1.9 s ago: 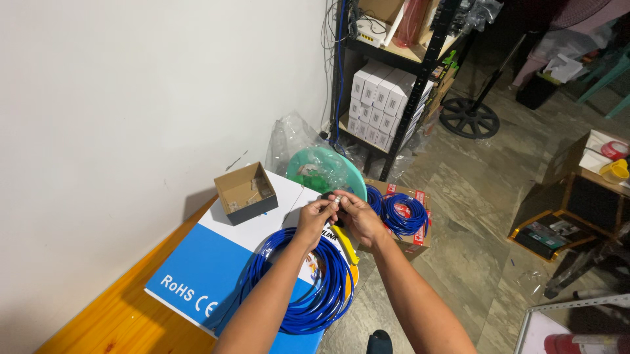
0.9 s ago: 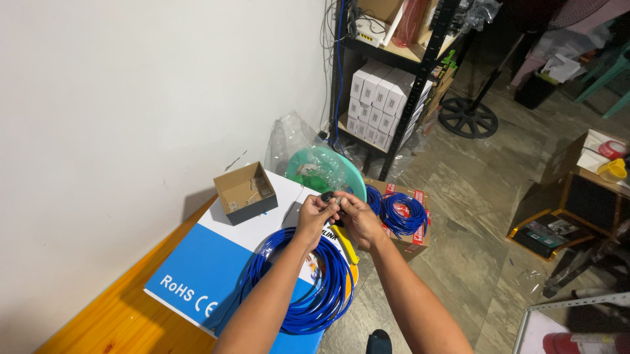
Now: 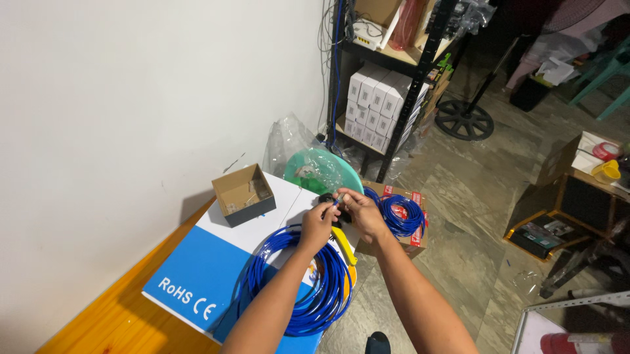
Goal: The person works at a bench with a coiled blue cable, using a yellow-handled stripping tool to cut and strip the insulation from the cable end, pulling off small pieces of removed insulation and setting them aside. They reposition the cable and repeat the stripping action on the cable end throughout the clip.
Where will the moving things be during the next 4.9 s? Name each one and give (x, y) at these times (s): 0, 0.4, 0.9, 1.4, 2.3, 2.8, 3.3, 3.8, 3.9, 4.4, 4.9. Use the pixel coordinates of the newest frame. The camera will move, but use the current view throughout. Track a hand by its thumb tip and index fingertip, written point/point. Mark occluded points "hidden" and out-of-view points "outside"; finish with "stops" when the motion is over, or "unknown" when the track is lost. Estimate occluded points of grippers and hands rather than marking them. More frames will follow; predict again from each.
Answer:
large coiled blue cable: (296, 280) (295, 281) (293, 285) (297, 285) (307, 288) (315, 284) (324, 284) (320, 290) (314, 290) (288, 282) (280, 293)
small clear cable connector: (342, 198) (340, 199) (334, 203) (329, 203) (345, 205) hidden hidden hidden hidden hidden hidden
left hand: (334, 208)/(337, 206) (332, 209)/(336, 213) (329, 211)/(334, 216) (331, 209)/(337, 212) (340, 209)/(340, 206) (346, 208)/(349, 206) (353, 211)/(358, 208) (345, 219)/(346, 222) (340, 219)/(341, 220) (315, 212)/(320, 206) (310, 223)/(314, 220)
right hand: (346, 196)/(338, 191) (342, 198)/(335, 194) (336, 199)/(329, 193) (337, 200)/(328, 201) (352, 204)/(345, 197) (355, 199)/(353, 196) (362, 207)/(361, 206) (349, 214)/(350, 209) (344, 212)/(344, 207) (326, 204)/(325, 200) (316, 216)/(318, 214)

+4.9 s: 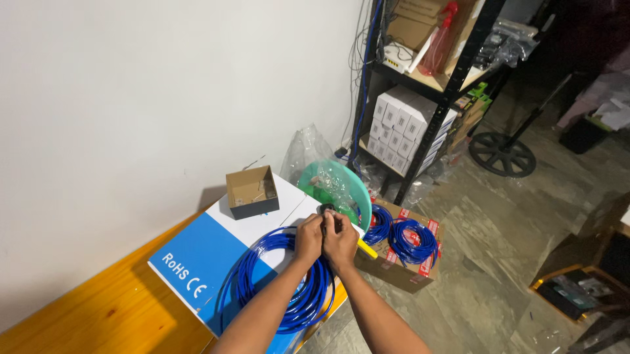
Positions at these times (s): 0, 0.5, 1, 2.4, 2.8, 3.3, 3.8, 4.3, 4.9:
large coiled blue cable: (282, 280) (291, 278) (294, 279) (296, 272) (298, 270) (308, 263) (299, 259) stops
yellow-handled crimping and stripping tool: (362, 246) (362, 246) (362, 246) (362, 246) (362, 246) (353, 218) (368, 202) (369, 204) (371, 218)
left hand: (321, 220)/(326, 217) (329, 216)/(333, 213) (330, 217)/(334, 216) (332, 214)/(334, 212) (335, 210)/(338, 208) (342, 205)/(345, 197) (334, 199)/(336, 191) (335, 203)/(338, 195) (339, 208)/(344, 199)
right hand: (327, 214)/(330, 212) (332, 210)/(338, 203) (333, 211)/(336, 204) (338, 205)/(340, 199) (340, 209)/(343, 203) (353, 253)/(376, 207) (378, 227)/(369, 221) (365, 215)/(363, 218) (372, 238)/(374, 242)

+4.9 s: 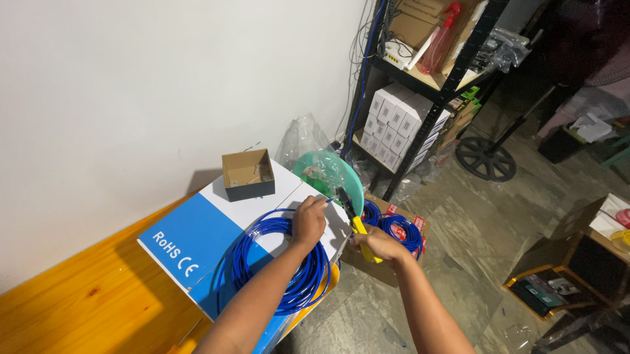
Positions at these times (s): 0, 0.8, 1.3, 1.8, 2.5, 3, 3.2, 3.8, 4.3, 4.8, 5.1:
large coiled blue cable: (279, 264) (278, 265) (276, 267) (272, 272) (269, 273) (269, 275) (270, 275) (271, 277) (270, 276) stops
yellow-handled crimping and stripping tool: (356, 223) (354, 223) (342, 232) (333, 239) (334, 239) (333, 239) (333, 242) (331, 243) (331, 243) (332, 242) (336, 240)
left hand: (321, 208)/(326, 199) (325, 210)/(327, 204) (318, 209)/(323, 207) (310, 216)/(316, 214) (315, 218)/(322, 217) (311, 216)/(315, 215) (310, 219)/(316, 217) stops
right hand: (353, 241)/(355, 246) (352, 242)/(355, 226) (330, 247)/(358, 222) (318, 259)/(351, 235) (322, 255)/(350, 228) (323, 259)/(351, 227) (318, 262)/(348, 231) (315, 263)/(348, 240) (316, 265)/(351, 236) (319, 260)/(350, 238) (325, 258)/(354, 239)

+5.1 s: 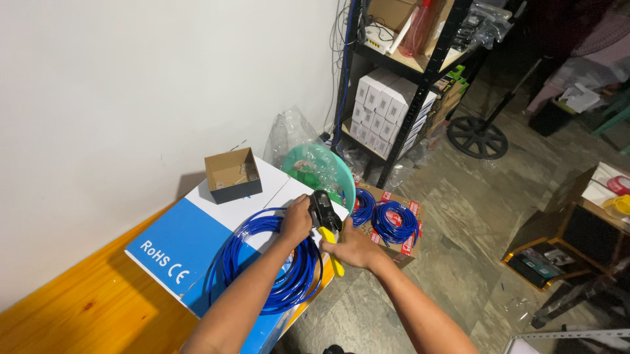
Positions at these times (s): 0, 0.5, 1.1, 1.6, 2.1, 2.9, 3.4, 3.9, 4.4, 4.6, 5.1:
right hand: (319, 244)/(348, 224) (323, 244)/(350, 219) (315, 252)/(345, 231) (315, 254)/(346, 227) (320, 251)/(350, 231) (314, 249)/(345, 226) (319, 246)/(350, 224) (320, 247)/(348, 228) (323, 246)/(351, 230) (320, 244)/(348, 227) (334, 239)/(345, 229)

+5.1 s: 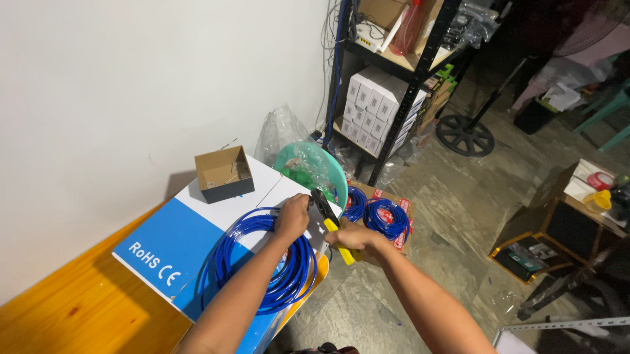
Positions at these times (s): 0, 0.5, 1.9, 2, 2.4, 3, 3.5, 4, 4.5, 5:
large coiled blue cable: (262, 263) (265, 263) (264, 261) (265, 261) (262, 261) (262, 260) (262, 261) (263, 263) (255, 269) (238, 276)
yellow-handled crimping and stripping tool: (330, 223) (334, 221) (331, 218) (330, 217) (330, 216) (330, 211) (331, 211) (348, 204) (324, 197) (296, 210)
left hand: (304, 203)/(307, 205) (309, 202)/(313, 202) (307, 199)/(310, 199) (307, 198)/(310, 197) (307, 197)/(310, 195) (306, 194)/(308, 194) (308, 193)/(311, 192) (305, 195)/(310, 193) (300, 184)/(305, 181) (288, 193)/(287, 191)
right hand: (325, 238)/(336, 228) (332, 231)/(346, 234) (326, 225)/(341, 229) (327, 223)/(342, 226) (330, 224)/(341, 229) (326, 222)/(337, 216) (329, 223)/(338, 215) (337, 208)/(335, 212) (312, 207)/(341, 186) (292, 212)/(310, 187)

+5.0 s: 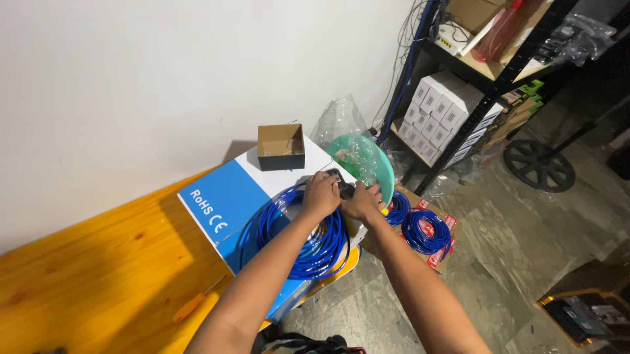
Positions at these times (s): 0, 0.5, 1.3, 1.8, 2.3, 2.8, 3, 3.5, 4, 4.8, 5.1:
large coiled blue cable: (300, 232) (333, 268) (333, 268) (333, 268) (333, 268) (333, 268) (333, 268) (333, 268) (333, 268) (333, 268) (373, 216)
yellow-handled crimping and stripping tool: (351, 195) (382, 211) stops
left hand: (338, 183)/(337, 181) (329, 182)/(328, 180) (226, 223)/(220, 216) (170, 288)/(159, 286) outside outside outside/(132, 353) (184, 282)/(162, 273) (256, 183)/(251, 166) (385, 183)/(392, 176) (335, 190)/(349, 180)
right hand: (337, 202)/(360, 183) (332, 188)/(337, 177) (239, 227)/(232, 210) (208, 259)/(198, 244) (215, 240)/(208, 223) (226, 231)/(221, 213) (224, 230)/(219, 213) (207, 236)/(199, 220) (261, 189)/(260, 172) (383, 186)/(392, 180) (377, 199)/(380, 191)

